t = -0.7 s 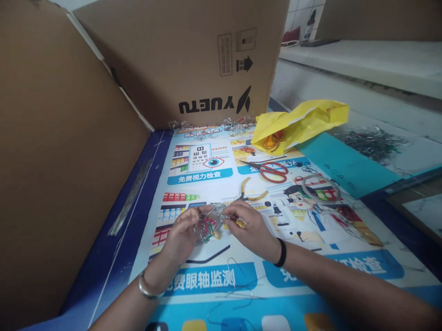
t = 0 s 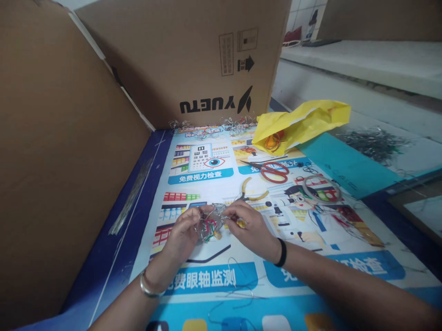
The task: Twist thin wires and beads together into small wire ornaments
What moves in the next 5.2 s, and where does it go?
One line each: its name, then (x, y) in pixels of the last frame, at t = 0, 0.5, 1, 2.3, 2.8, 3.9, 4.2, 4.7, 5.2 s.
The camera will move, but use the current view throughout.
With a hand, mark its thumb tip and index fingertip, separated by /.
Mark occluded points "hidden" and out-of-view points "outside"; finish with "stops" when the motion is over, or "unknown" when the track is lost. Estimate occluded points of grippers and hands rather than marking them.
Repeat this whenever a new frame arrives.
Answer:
silver wire ornament with red and green accents: (211, 222) (211, 222) (210, 223) (216, 219) (216, 218) (219, 215) (222, 215) (224, 212) (223, 211)
left hand: (201, 217)/(197, 224) (201, 218)/(197, 225) (202, 217)/(198, 226) (215, 236)/(215, 244) (215, 237)/(219, 243) (213, 237)/(217, 240) (217, 237)/(222, 236) (218, 239)/(225, 240) (217, 233)/(221, 233)
right hand: (228, 219)/(223, 217) (228, 219)/(223, 218) (228, 220)/(223, 218) (231, 220)/(226, 222) (231, 220)/(226, 222) (230, 207)/(231, 211) (233, 203)/(234, 210) stops

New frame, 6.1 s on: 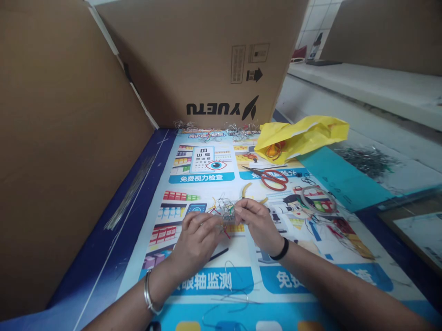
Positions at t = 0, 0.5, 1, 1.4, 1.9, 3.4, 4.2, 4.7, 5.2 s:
silver wire ornament with red and green accents: (225, 211) (226, 210) (222, 210) (219, 212) (218, 216) (220, 222) (221, 221) (221, 221) (218, 223)
left hand: (217, 233)/(223, 234) (213, 229)/(220, 227) (213, 223)/(217, 226) (212, 223)/(218, 225) (214, 226)/(221, 227) (214, 232)/(222, 227) (214, 236)/(225, 232) (214, 237)/(220, 236) (211, 233)/(214, 236)
right hand: (236, 208)/(237, 213) (240, 202)/(240, 206) (230, 218)/(226, 217) (225, 231)/(216, 227) (224, 231)/(219, 234) (226, 235)/(230, 236) (228, 240)/(229, 245) (225, 240)/(225, 247) (223, 236)/(221, 238)

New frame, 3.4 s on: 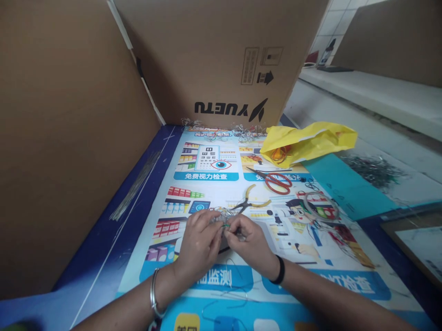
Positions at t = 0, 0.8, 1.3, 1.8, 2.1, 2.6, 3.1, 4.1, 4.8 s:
left hand: (218, 229)/(226, 226) (218, 233)/(228, 230) (217, 234)/(224, 233) (215, 230)/(218, 233) (214, 232)/(218, 233) (215, 232)/(216, 234) (217, 234)/(226, 235) (215, 229)/(224, 232) (208, 228)/(224, 232)
right hand: (229, 233)/(233, 234) (231, 238)/(232, 243) (229, 238)/(228, 244) (227, 234)/(224, 236) (226, 233)/(225, 236) (227, 233)/(224, 238) (227, 233)/(227, 237) (227, 230)/(226, 234) (231, 230)/(225, 230)

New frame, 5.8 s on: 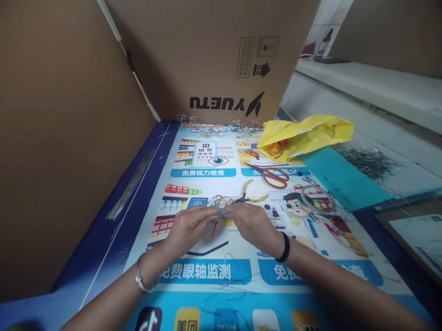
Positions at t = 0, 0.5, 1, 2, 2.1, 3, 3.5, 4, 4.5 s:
silver wire ornament with red and green accents: (220, 210) (225, 211) (227, 193) (222, 191) (223, 192) (221, 193) (220, 194) (229, 199) (228, 201)
left hand: (212, 216)/(220, 213) (213, 210)/(224, 206) (216, 182)/(222, 188) (211, 185)/(215, 187) (210, 186)/(216, 188) (204, 187)/(206, 192) (208, 191)/(210, 190) (216, 199)/(220, 201) (221, 200)/(223, 202)
right hand: (234, 214)/(223, 211) (235, 204)/(225, 207) (235, 181)/(227, 182) (243, 187)/(233, 190) (243, 188)/(233, 189) (242, 186)/(249, 190) (248, 190)/(238, 195) (241, 191)/(237, 196) (232, 200)/(233, 204)

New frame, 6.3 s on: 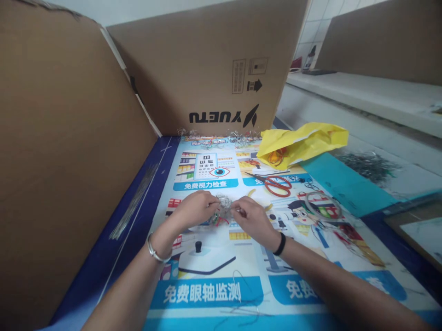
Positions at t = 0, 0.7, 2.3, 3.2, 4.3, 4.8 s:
silver wire ornament with red and green accents: (222, 210) (217, 213) (231, 207) (229, 203) (223, 205) (224, 208)
right hand: (234, 212)/(231, 211) (227, 212)/(223, 209) (237, 202)/(237, 202) (239, 200)/(240, 201) (237, 203)/(235, 207) (236, 206)/(233, 209)

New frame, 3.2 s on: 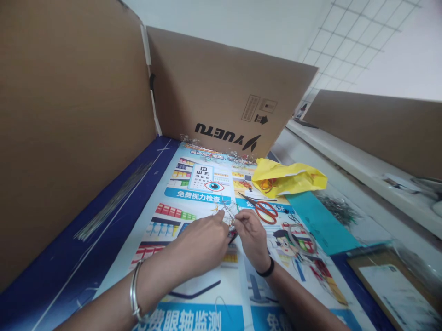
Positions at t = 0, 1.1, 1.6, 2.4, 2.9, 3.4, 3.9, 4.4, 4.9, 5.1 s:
silver wire ornament with red and green accents: (227, 221) (222, 222) (221, 225) (217, 233) stops
left hand: (227, 237)/(226, 236) (215, 206)/(223, 210) (210, 210)/(223, 213) (210, 213)/(221, 218) (208, 213)/(218, 220) (211, 216)/(216, 223) (209, 217)/(216, 223) (209, 224)/(216, 224) (209, 223)/(216, 224) (213, 218)/(214, 226)
right hand: (236, 219)/(236, 220) (234, 222)/(232, 225) (232, 225)/(229, 228) (230, 228)/(227, 230) stops

